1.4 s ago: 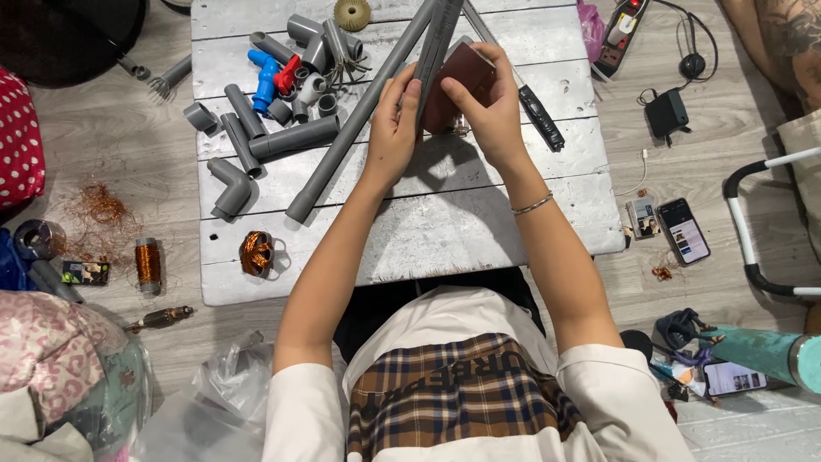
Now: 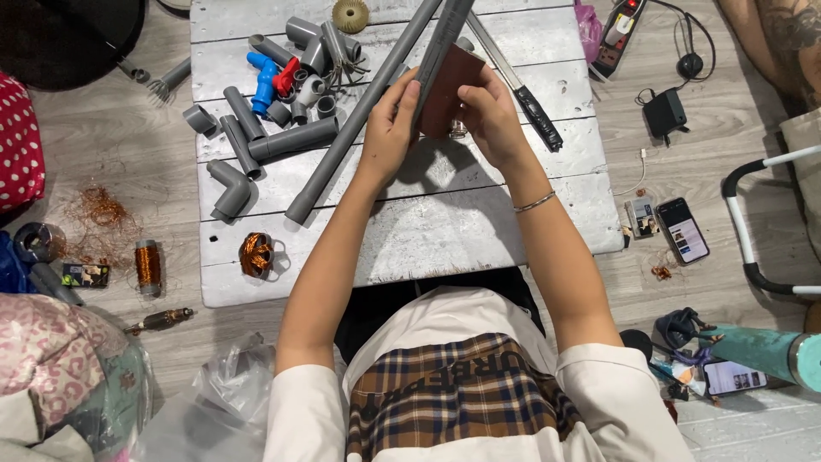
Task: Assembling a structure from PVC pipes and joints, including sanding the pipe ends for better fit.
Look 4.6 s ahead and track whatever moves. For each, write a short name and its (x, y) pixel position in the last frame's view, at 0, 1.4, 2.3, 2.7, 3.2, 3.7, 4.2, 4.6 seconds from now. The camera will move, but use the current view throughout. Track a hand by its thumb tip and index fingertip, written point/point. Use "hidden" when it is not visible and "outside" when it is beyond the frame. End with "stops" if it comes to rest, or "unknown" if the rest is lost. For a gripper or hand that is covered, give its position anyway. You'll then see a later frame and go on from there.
gray PVC pipe with lengthwise slits: (440, 49) (440, 50) (438, 48) (443, 46) (442, 48) (487, 86) (459, 57) (442, 65)
curled reddish-brown sandpaper: (450, 90) (449, 86) (448, 86) (452, 86) (451, 84) (458, 68) (469, 83) (457, 88)
left hand: (415, 90)/(424, 69) (441, 113)/(417, 63) (452, 120)/(417, 59) (451, 121)/(422, 61) (445, 116)/(420, 60) (446, 114)/(464, 91) (443, 105)/(442, 63) (430, 98)/(433, 71)
right hand: (460, 93)/(453, 62) (447, 88)/(451, 70) (456, 85)/(455, 72) (454, 85)/(457, 71) (454, 84)/(460, 71) (482, 91)/(485, 38) (471, 87)/(473, 51) (457, 84)/(460, 59)

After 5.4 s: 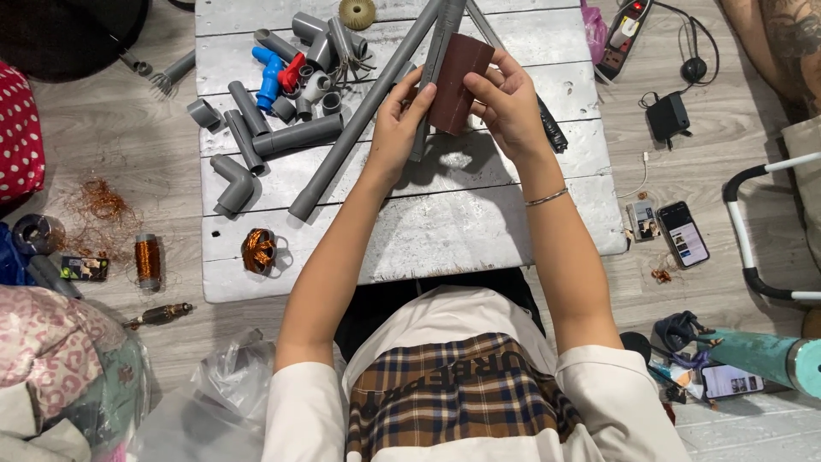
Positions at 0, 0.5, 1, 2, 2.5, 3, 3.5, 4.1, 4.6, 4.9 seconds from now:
gray PVC pipe with lengthwise slits: (436, 64) (446, 54) (429, 70) (436, 76) (379, 59) (352, 55) (355, 58) (347, 52) (340, 52) (339, 54)
curled reddish-brown sandpaper: (459, 83) (464, 90) (452, 84) (497, 57) (470, 72) (453, 94) (450, 98) (450, 96) (440, 102) (440, 103)
left hand: (430, 91)/(431, 68) (439, 98)/(434, 70) (436, 99)/(417, 57) (425, 89)/(416, 61) (383, 68)/(379, 41) (340, 63)/(358, 46) (354, 66)/(362, 42) (354, 65)/(354, 38) (366, 68)/(341, 43) (365, 67)/(333, 47)
right hand: (470, 82)/(472, 52) (470, 87)/(466, 58) (468, 78)/(461, 67) (499, 55)/(485, 48) (464, 71)/(478, 34) (441, 101)/(447, 71) (441, 102)/(447, 71) (440, 98)/(444, 67) (428, 104)/(429, 75) (426, 105)/(426, 75)

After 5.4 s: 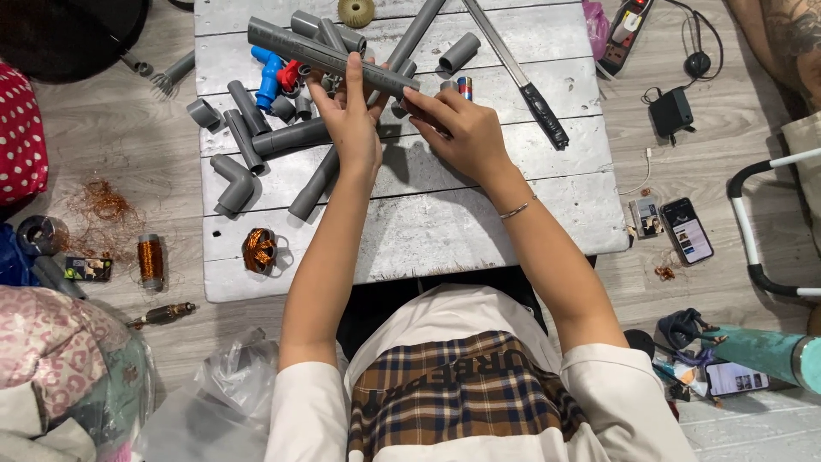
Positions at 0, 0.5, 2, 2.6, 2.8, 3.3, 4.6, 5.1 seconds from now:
gray PVC pipe with lengthwise slits: (333, 59) (334, 50) (340, 46) (368, 55) (355, 56) (339, 53) (337, 55) (334, 58)
curled reddish-brown sandpaper: (430, 115) (441, 104) (442, 105) (451, 99) (448, 104) (439, 106) (444, 105) (438, 119)
left hand: (356, 67)/(323, 52) (360, 65)/(328, 43) (367, 66)/(339, 35) (376, 65)/(357, 31) (372, 65)/(340, 37) (369, 65)/(329, 40) (326, 67)/(339, 37) (324, 65)/(336, 45)
right hand: (413, 119)/(407, 89) (424, 108)/(422, 76) (426, 112)/(420, 79) (436, 100)/(434, 71) (433, 103)/(431, 72) (425, 108)/(417, 76) (429, 108)/(424, 78) (428, 120)/(415, 96)

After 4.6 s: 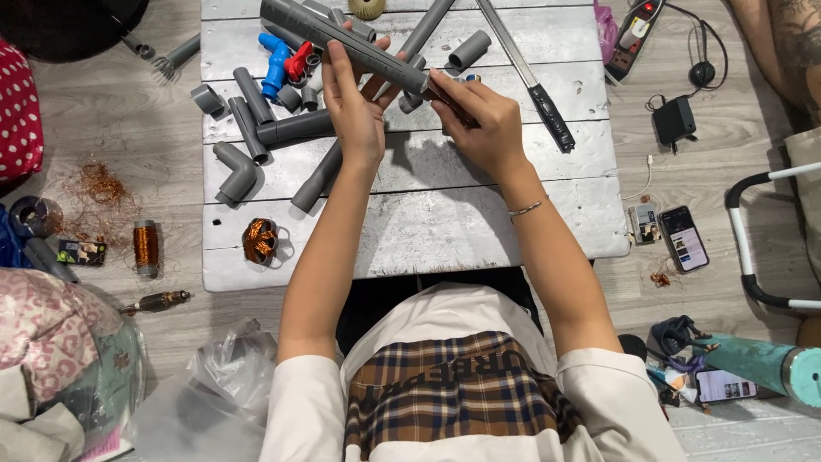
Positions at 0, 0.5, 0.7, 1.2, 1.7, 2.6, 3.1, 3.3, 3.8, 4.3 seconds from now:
gray PVC pipe with lengthwise slits: (345, 45) (341, 47) (342, 42) (416, 75) (433, 103) (428, 96) (429, 99) (443, 98) (428, 84) (418, 80)
curled reddish-brown sandpaper: (450, 101) (443, 115) (446, 110) (458, 102) (447, 93) (462, 103) (461, 97) (483, 64) (462, 92) (453, 99)
left hand: (333, 56)/(347, 26) (332, 54)/(344, 35) (343, 52)/(340, 28) (409, 76)/(428, 70) (418, 84)/(441, 103) (413, 73)/(443, 92) (415, 76)/(439, 101) (430, 75)/(448, 104) (415, 75)/(446, 89) (399, 64)/(436, 62)
right hand: (435, 104)/(433, 73) (433, 116)/(422, 91) (434, 110)/(428, 85) (449, 97)/(447, 69) (449, 93)/(447, 67) (445, 107)/(440, 80) (445, 106)/(443, 78) (476, 71)/(480, 44) (462, 92)/(458, 68) (447, 106)/(436, 88)

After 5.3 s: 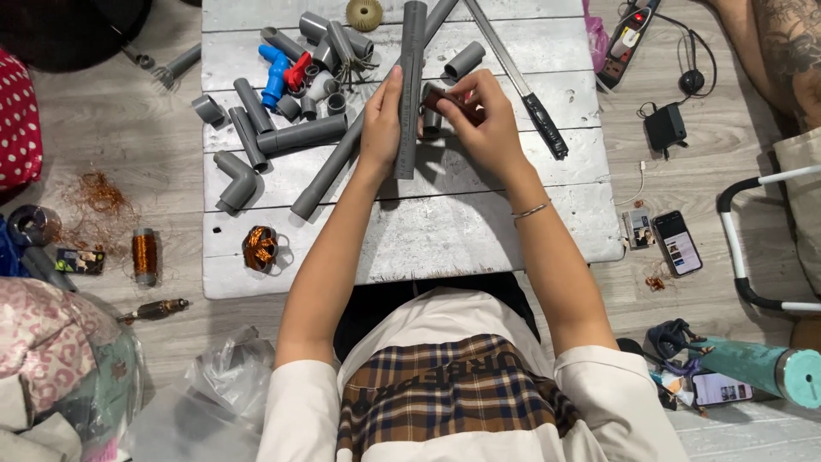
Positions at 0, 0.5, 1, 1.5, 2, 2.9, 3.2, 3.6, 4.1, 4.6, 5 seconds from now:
gray PVC pipe with lengthwise slits: (409, 90) (419, 98) (396, 94) (406, 98) (409, 102) (396, 81) (405, 88) (415, 88) (414, 82) (424, 74) (402, 52)
curled reddish-brown sandpaper: (450, 104) (466, 94) (426, 111) (429, 114) (427, 113) (424, 95) (428, 102) (436, 94) (439, 91) (450, 104) (478, 88)
left hand: (397, 74)/(425, 65) (440, 102)/(437, 86) (411, 90)/(411, 99) (416, 94)/(425, 102) (425, 100)/(431, 103) (421, 94)/(421, 88) (428, 100)/(428, 87) (442, 103)/(438, 90) (437, 94)/(432, 104) (443, 101)/(430, 72) (405, 75)/(386, 40)
right hand: (441, 108)/(453, 97) (479, 78)/(482, 85) (411, 175)/(447, 53) (416, 173)/(437, 61) (411, 162)/(435, 61) (464, 86)/(449, 74) (447, 107)/(432, 103) (448, 102)/(430, 95) (447, 100)/(432, 90) (456, 95)/(434, 96) (480, 76)/(470, 52)

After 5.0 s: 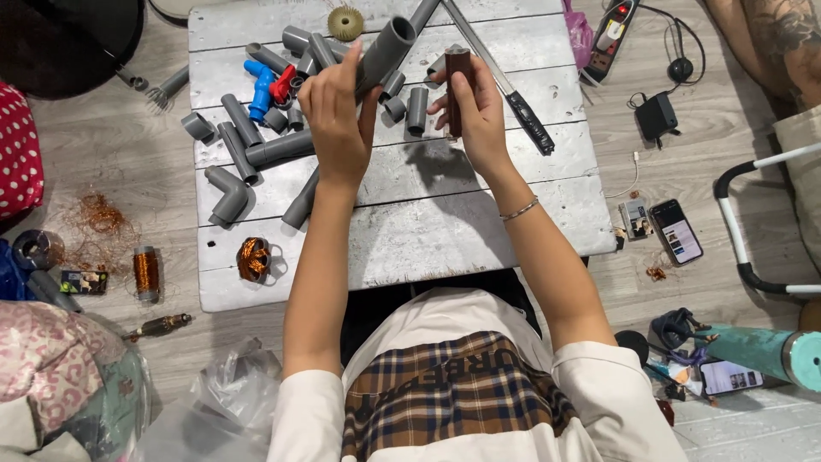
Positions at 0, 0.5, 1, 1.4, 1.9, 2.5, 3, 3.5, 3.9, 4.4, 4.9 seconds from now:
gray PVC pipe with lengthwise slits: (377, 62) (356, 84) (349, 80) (346, 81) (369, 105) hidden hidden hidden hidden hidden (380, 149)
curled reddish-brown sandpaper: (458, 90) (457, 93) (450, 102) (444, 105) (455, 97) (439, 94) (417, 119) (423, 118) (425, 124) (434, 129) (411, 115)
left hand: (383, 83)/(359, 52) (386, 93)/(393, 61) (378, 96)/(391, 69) (374, 96)/(389, 70) (382, 108)/(382, 72) (444, 132)/(426, 94) (412, 105)/(404, 91) (413, 105)/(401, 67) (415, 104)/(406, 86) (413, 105)/(412, 88) (396, 116)/(399, 98)
right hand: (457, 77)/(447, 55) (453, 89)/(460, 62) (444, 97)/(445, 83) (442, 90)/(439, 90) (446, 87)/(455, 77) (450, 96)/(453, 41) (424, 120)/(431, 102) (434, 98)/(447, 59) (434, 101)/(438, 78) (430, 110)/(428, 92) (437, 122)/(425, 104)

